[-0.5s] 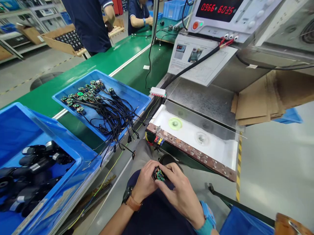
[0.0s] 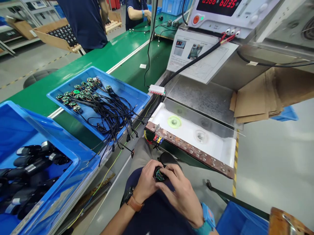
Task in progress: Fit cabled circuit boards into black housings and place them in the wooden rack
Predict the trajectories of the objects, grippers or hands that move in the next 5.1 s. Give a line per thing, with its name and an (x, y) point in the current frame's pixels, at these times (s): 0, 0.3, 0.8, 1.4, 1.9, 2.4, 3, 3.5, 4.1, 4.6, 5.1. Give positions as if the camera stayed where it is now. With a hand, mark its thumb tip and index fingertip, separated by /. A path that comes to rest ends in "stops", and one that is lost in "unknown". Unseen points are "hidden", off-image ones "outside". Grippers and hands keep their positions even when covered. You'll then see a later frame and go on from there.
black housing with cabled circuit board: (159, 174) (163, 171) (168, 165) (180, 156) (186, 156) (190, 144) (187, 157) (211, 185) (208, 182) (200, 179) (197, 177)
left hand: (164, 175)/(162, 169) (166, 170)/(163, 159) (170, 166)/(168, 154) (183, 159)/(181, 148) (187, 158)/(187, 146) (197, 166)/(197, 159) (189, 151)/(184, 146) (205, 176)/(203, 168) (207, 185)/(205, 168) (195, 174)/(195, 165) (190, 171)/(192, 166)
right hand: (160, 180)/(158, 172) (161, 177)/(161, 166) (167, 170)/(168, 165) (180, 162)/(182, 156) (184, 160)/(184, 152) (190, 142)/(191, 139) (185, 158)/(189, 155) (220, 196)/(218, 190) (218, 191)/(208, 183) (210, 189)/(207, 184) (206, 186)/(197, 179)

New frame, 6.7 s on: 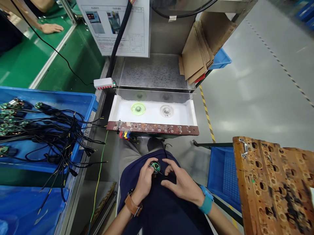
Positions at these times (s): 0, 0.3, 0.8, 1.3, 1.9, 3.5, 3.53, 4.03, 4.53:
black housing with cabled circuit board: (155, 168) (156, 172) (157, 177) (156, 175) (159, 177) (163, 191) (162, 192) (225, 183) hidden
left hand: (153, 167)/(158, 161) (154, 169)/(161, 165) (156, 180)/(165, 171) (158, 179)/(164, 170) (157, 183)/(160, 167) (157, 199)/(163, 185) (157, 199)/(162, 184) unknown
right hand: (162, 176)/(159, 162) (164, 174)/(154, 171) (158, 178)/(157, 179) (161, 175)/(158, 175) (163, 182)/(154, 167) (164, 202)/(160, 186) (164, 201)/(160, 186) (217, 198)/(224, 158) unknown

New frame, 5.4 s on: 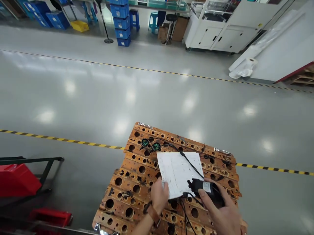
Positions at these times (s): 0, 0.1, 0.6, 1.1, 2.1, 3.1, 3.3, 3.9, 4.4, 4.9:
black housing with cabled circuit board: (206, 191) (196, 179) (175, 156) (174, 154) (171, 152) (170, 152) stops
white printed paper form: (180, 173) (176, 180) (164, 196) stops
left hand: (164, 183)/(165, 182) (162, 190)/(164, 188) (133, 186)/(126, 181) (150, 145)/(147, 139) (149, 146)/(142, 137) (157, 152)/(153, 145) (156, 158)/(154, 154) (169, 156)/(171, 153) (168, 154)/(170, 153) (173, 152)/(168, 141)
right hand: (201, 185)/(203, 181) (195, 176)/(197, 171) (172, 158)/(170, 150) (172, 157)/(169, 150) (169, 156)/(167, 150) (171, 155)/(166, 149) (172, 155)/(162, 149) (176, 190)/(179, 189) (198, 169)/(197, 168) (205, 151)/(204, 149)

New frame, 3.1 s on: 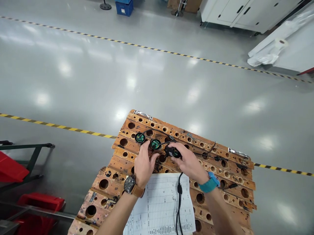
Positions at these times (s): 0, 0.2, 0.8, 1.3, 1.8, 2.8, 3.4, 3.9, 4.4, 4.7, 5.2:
left hand: (155, 151)/(150, 141) (153, 160)/(151, 153) (171, 158)/(175, 153) (170, 155)/(172, 154) (177, 152)/(172, 138) (173, 139)/(174, 139) (174, 137)/(173, 138) (146, 139)/(142, 128) (137, 141)/(151, 135) (141, 140)/(147, 131) (140, 141)/(151, 134)
right hand: (174, 156)/(168, 148) (175, 157)/(163, 148) (176, 200)/(180, 197) (207, 175)/(206, 173) (219, 152)/(217, 150) (206, 157)/(204, 148) (227, 155)/(217, 151) (190, 154)/(188, 141) (151, 146)/(152, 141) (148, 140)/(157, 142) (181, 134)/(179, 130)

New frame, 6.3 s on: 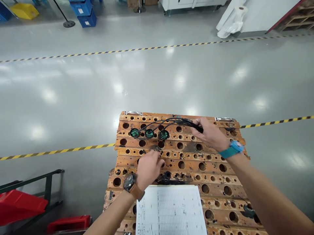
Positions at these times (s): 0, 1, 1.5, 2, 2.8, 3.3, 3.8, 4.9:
left hand: (162, 159)/(160, 159) (145, 134)/(143, 140) (151, 137)/(157, 127) (165, 132)/(165, 132) (164, 130)/(166, 132) (165, 132)/(168, 135) (140, 134)/(141, 127) (149, 137)/(148, 139)
right hand: (191, 128)/(194, 127) (171, 137)/(159, 130) (158, 135)/(167, 135) (171, 150)/(174, 146) (161, 144)/(161, 154) (162, 146)/(163, 158) (159, 137)/(159, 129) (152, 137)/(148, 132)

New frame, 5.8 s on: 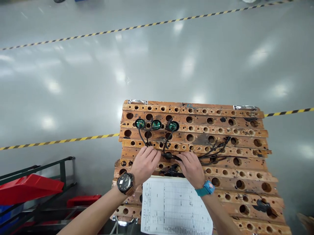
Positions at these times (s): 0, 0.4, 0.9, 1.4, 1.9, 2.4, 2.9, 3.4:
left hand: (157, 155)/(160, 152) (153, 156)/(158, 152) (170, 163)/(174, 159) (176, 155)/(178, 154) (154, 137)/(151, 128) (159, 127)/(156, 118) (155, 128)/(155, 126) (165, 139)/(167, 132)
right hand: (178, 158)/(175, 155) (174, 159)/(173, 150) (187, 158)/(187, 149) (196, 160)/(198, 155) stops

